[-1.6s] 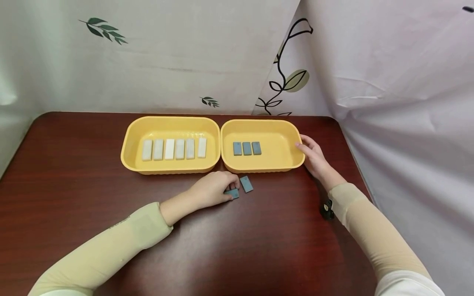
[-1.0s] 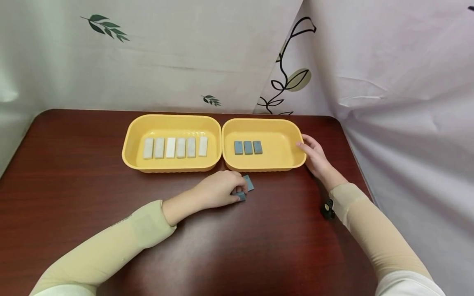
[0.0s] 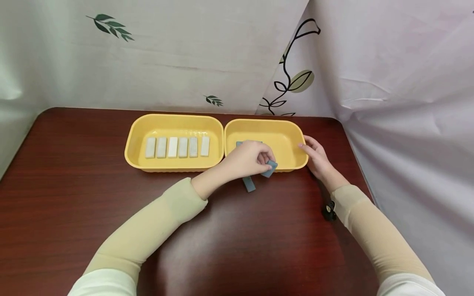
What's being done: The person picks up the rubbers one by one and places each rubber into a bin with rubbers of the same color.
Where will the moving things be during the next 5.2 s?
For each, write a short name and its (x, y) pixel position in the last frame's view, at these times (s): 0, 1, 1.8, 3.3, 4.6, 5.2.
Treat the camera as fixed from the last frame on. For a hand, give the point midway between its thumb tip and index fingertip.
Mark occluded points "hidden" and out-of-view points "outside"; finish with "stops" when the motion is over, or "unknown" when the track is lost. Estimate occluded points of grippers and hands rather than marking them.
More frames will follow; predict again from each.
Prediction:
blue-grey rectangular rubber: (270, 169) (274, 152) (276, 145) (270, 148) stops
left hand: (270, 165) (273, 148) (275, 141) (269, 142) stops

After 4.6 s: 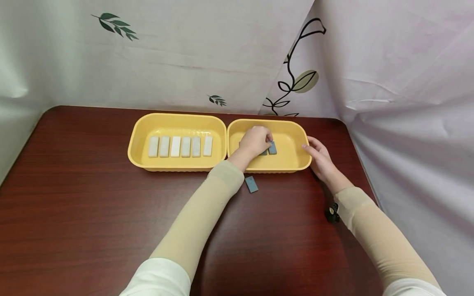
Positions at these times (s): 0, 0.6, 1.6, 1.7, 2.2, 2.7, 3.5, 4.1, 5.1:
left hand: (270, 142) (271, 144) (270, 145) (271, 145) (271, 144) (271, 145) (273, 141) (275, 146) (265, 169)

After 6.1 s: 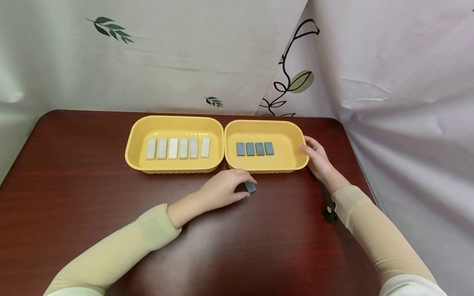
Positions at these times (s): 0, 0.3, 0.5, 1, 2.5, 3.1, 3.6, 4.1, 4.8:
blue-grey rectangular rubber: (250, 187) (250, 187) (250, 187) (251, 188) (249, 194) (251, 196) (255, 193) (270, 181) (278, 155)
left hand: (250, 190) (249, 190) (250, 192) (249, 193) (248, 195) (249, 198) (255, 198) (269, 186) (278, 151)

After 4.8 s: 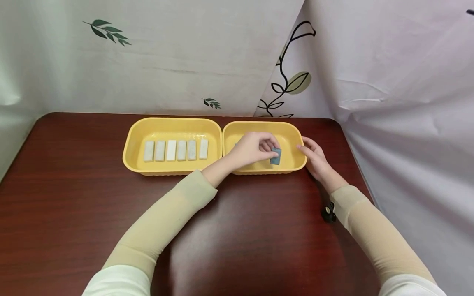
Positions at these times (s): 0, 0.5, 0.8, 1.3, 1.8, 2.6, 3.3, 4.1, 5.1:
blue-grey rectangular rubber: (276, 156) (274, 146) (277, 145) (278, 146) (278, 146) (278, 152) (280, 147) stops
left hand: (276, 152) (273, 140) (275, 140) (277, 141) (278, 142) (279, 147) (279, 141) (279, 143) (276, 142)

